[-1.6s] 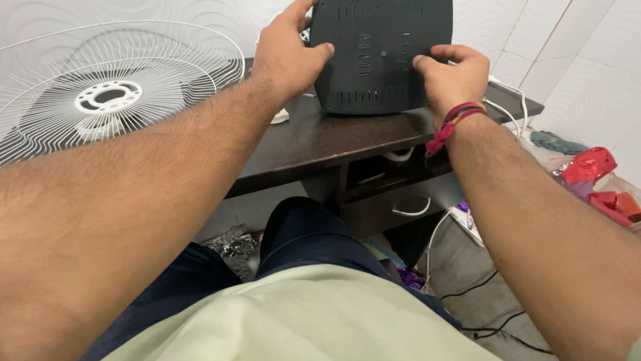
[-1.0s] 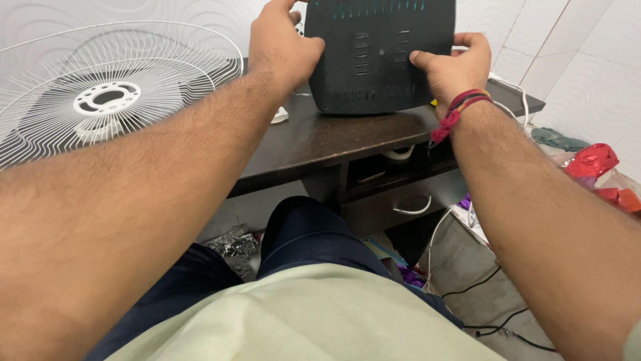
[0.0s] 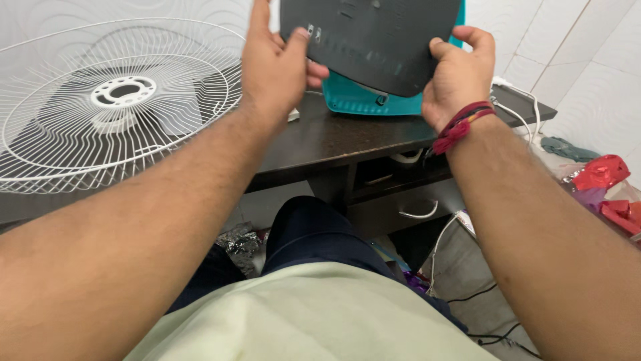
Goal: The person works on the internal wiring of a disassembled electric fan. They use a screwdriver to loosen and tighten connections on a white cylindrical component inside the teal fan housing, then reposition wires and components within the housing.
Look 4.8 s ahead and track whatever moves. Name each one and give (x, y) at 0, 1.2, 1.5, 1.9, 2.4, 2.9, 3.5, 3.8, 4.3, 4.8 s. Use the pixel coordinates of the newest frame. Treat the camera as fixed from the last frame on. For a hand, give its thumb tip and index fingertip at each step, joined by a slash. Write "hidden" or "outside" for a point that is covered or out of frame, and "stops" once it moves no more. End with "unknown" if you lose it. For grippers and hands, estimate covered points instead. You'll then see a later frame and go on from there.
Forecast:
black vented base cover: (371, 30) (175, 71) (170, 74) (170, 81) (158, 88) stops
teal fan base housing: (381, 98) (381, 98) (381, 98) (381, 98) (395, 56) (387, 57) (383, 58) stops
yellow screwdriver: (450, 108) (450, 108) (450, 108) (450, 108) (450, 108) (450, 108) (450, 108) (457, 90) (472, 54) (405, 77)
left hand: (302, 36)/outside (99, 42)/(104, 43) (113, 41)/(112, 44) (137, 38)/(127, 41) (267, 33)/(254, 10) (327, 112)/(304, 76) (317, 105)/(300, 83) (320, 103)/(307, 93) (316, 105)/(303, 91) (323, 108)/(334, 60)
right hand: (433, 36)/(461, 20) (364, 44)/(361, 32) (424, 49)/(428, 43) (419, 71)/(428, 61) (438, 82)/(461, 64) (442, 97)/(447, 77) (487, 96)/(491, 77) (441, 101)/(451, 97) (486, 63)/(482, 60) (412, 88)/(404, 71)

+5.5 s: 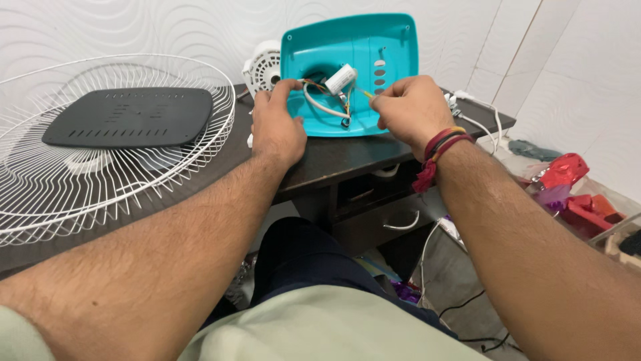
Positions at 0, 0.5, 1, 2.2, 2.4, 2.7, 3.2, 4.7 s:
yellow screwdriver: (372, 96) (360, 104) (358, 104) (389, 106) (380, 108) (362, 100) (368, 98) (374, 97)
left hand: (295, 124)/(300, 87) (294, 127)/(302, 94) (291, 125)/(301, 96) (306, 121)/(287, 72) (302, 125)/(282, 75) stops
right hand: (373, 102)/(376, 111) (371, 105)/(378, 110) (371, 105)/(376, 110) (380, 96)/(354, 100) (376, 100)/(353, 103) (365, 102)/(372, 90) (379, 107)/(382, 104) (384, 85)/(389, 93)

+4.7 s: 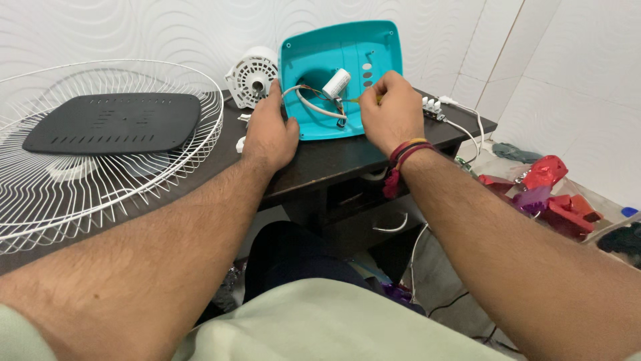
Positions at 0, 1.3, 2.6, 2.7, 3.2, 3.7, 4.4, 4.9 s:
yellow screwdriver: (361, 100) (357, 98) (361, 94) (360, 95) (363, 96) (361, 91) (366, 89) (410, 110)
right hand: (370, 88)/(376, 96) (367, 87)/(373, 97) (367, 79)/(376, 108) (366, 85)/(376, 95) (367, 86)/(376, 108) (362, 73)/(377, 101) (371, 77)/(376, 85) (409, 118)/(408, 108)

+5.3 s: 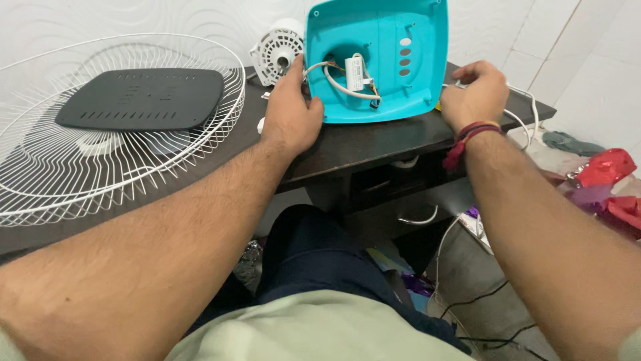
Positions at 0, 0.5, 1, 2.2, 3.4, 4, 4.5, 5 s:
yellow screwdriver: (439, 105) (439, 105) (439, 105) (439, 105) hidden hidden (405, 72) (399, 87)
white cylindrical capacitor: (354, 73) (354, 73) (353, 75) (353, 78) (351, 86) stops
right hand: (447, 84)/(458, 78) (384, 72)/(387, 72) (367, 83)/(376, 82) (367, 86)/(376, 87) (457, 81)/(458, 65) (441, 96)/(446, 93) (405, 76)/(409, 74) (394, 86)/(401, 85)

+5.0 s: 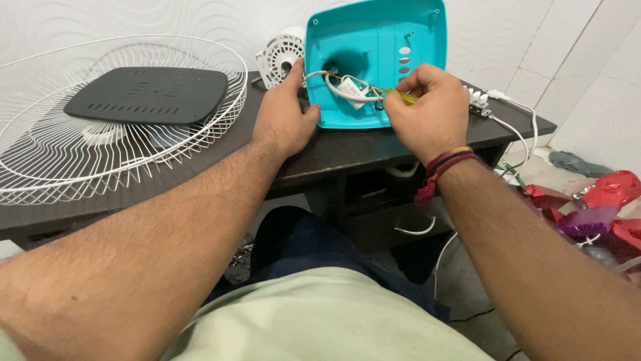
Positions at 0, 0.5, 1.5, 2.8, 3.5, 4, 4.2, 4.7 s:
yellow screwdriver: (399, 95) (398, 95) (400, 80) (395, 78) (455, 79) (419, 88) (402, 93) (407, 96)
white cylindrical capacitor: (352, 93) (352, 93) (352, 93) (352, 93) (352, 93) (352, 93) (364, 106) (362, 105)
white cable with colored wires: (338, 92) (338, 92) (338, 92) (338, 92) (338, 92) (338, 92) (360, 95) (367, 93)
left hand: (313, 109)/(299, 55) (312, 108)/(299, 54) (309, 109)/(301, 55) (310, 109)/(300, 53) (311, 108)/(296, 55) (321, 101)/(316, 33) (361, 105)/(364, 70) (353, 113)/(361, 83)
right hand: (394, 94)/(401, 93) (395, 93)/(403, 91) (393, 71)/(402, 78) (398, 81)/(403, 79) (468, 83)/(480, 82) (431, 95)/(426, 93) (412, 97)/(408, 93) (401, 96)/(405, 93)

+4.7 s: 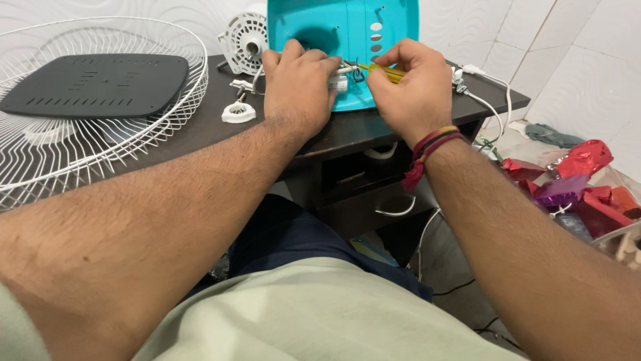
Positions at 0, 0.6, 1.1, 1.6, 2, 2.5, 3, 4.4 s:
yellow screwdriver: (383, 71) (376, 71) (367, 64) (380, 61) (387, 71) (427, 69) hidden (422, 89)
right hand: (377, 72)/(381, 70) (372, 72)/(378, 69) (354, 60)/(362, 52) (363, 53)/(374, 59) (375, 69)/(378, 65) (434, 77)/(432, 70) (368, 78)/(379, 70) (339, 76)/(347, 72)

